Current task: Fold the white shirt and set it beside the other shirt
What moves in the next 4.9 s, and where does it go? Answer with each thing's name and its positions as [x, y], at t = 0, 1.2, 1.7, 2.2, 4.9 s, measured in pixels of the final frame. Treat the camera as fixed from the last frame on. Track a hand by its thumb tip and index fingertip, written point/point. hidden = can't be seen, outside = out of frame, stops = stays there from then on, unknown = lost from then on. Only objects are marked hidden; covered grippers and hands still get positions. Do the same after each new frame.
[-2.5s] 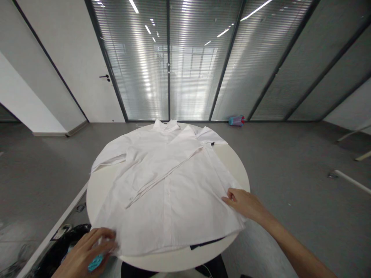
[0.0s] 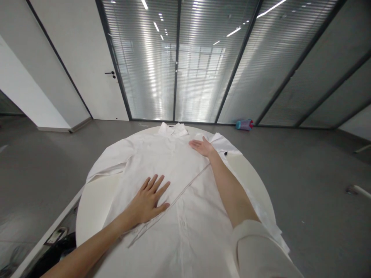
left hand: [166, 204]/[170, 183] [95, 187]/[92, 183] [96, 189]/[95, 192] unknown
right hand: [206, 134]/[195, 136] [210, 136]/[202, 135] [208, 136]/[201, 136] [206, 136]/[201, 136] [231, 207]/[226, 193]

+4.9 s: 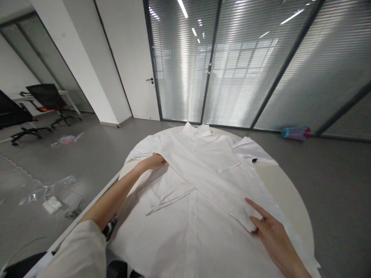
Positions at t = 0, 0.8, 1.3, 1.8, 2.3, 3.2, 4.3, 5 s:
right hand: [249, 214]/[247, 201] [248, 213]/[245, 204] [248, 213]/[245, 204] [253, 211]/[249, 208] [202, 188]/[205, 174] [219, 205]/[220, 184] [222, 202]/[220, 186] [221, 202]/[219, 187]

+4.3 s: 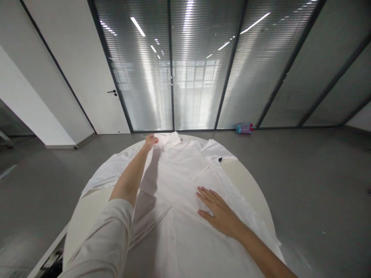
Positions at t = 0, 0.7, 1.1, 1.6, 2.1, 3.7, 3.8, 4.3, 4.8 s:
white long-sleeved shirt: hidden [171, 204] [172, 203] [172, 203] [172, 203] [168, 210] [165, 212] [158, 217] [156, 218]
right hand: [199, 211]/[195, 193] [198, 211]/[194, 194] [198, 209]/[195, 195] [188, 137]/[176, 138] [190, 140]/[184, 141] [194, 149]/[198, 145] [191, 148]/[195, 144] [167, 152]/[171, 150] [166, 152]/[170, 151]

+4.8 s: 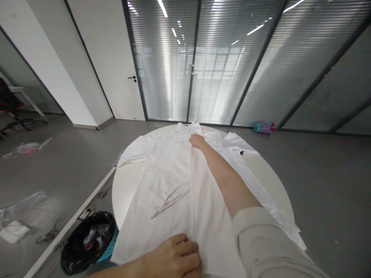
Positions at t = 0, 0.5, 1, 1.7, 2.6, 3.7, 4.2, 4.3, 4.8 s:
white long-sleeved shirt: [180, 193] [180, 191] [180, 190] [182, 186] [182, 186] [179, 193] [185, 190] [187, 189] [193, 187]
left hand: [201, 270]/[191, 270] [198, 277]/[188, 271] [199, 276]/[189, 269] [231, 254]/[238, 225] [228, 256]/[223, 253] outside/[215, 277] [161, 140]/[158, 141] [163, 139]/[160, 140] [186, 137]/[185, 134]
right hand: [188, 139]/[191, 139] [186, 137]/[193, 132] [187, 137]/[192, 133] [193, 141]/[189, 147] [174, 134]/[171, 131] [123, 232]/[128, 224] [154, 226]/[158, 228] [161, 229]/[169, 231] [181, 258]/[191, 255]

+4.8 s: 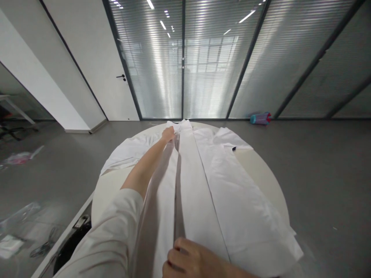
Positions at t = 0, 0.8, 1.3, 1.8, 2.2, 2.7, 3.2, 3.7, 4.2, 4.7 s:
left hand: [175, 136]/[174, 133] [177, 135]/[175, 133] [177, 138]/[177, 133] [166, 193]/[173, 193] [185, 271]/[187, 220] outside/[194, 242] outside/[181, 273] outside/[164, 269] outside/[163, 268] [144, 238]/[152, 242]
right hand: outside/[170, 277] outside outside [177, 195]/[178, 209] [159, 143]/[155, 150] [163, 132]/[160, 133] [192, 188]/[189, 190] outside [236, 271]/[225, 271] [226, 228]/[224, 235]

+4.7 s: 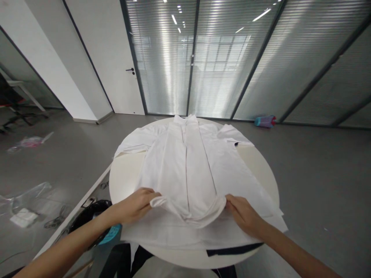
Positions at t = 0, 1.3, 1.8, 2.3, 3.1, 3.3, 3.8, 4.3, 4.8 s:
white long-sleeved shirt: [187, 170] [187, 158] stops
left hand: [157, 202]/[163, 207] [168, 171]/[168, 167] [179, 176]/[182, 165] [184, 177]/[186, 164] [183, 176]/[179, 162] [182, 176]/[178, 161] [178, 175]/[177, 157] [169, 184]/[182, 178] [170, 181]/[178, 177]
right hand: [225, 201]/[223, 207] [209, 169]/[210, 168] [195, 175]/[195, 163] [188, 179]/[188, 164] [187, 180]/[183, 165] [186, 187]/[182, 169] [197, 181]/[197, 171] [197, 191]/[197, 187] [198, 189]/[194, 182]

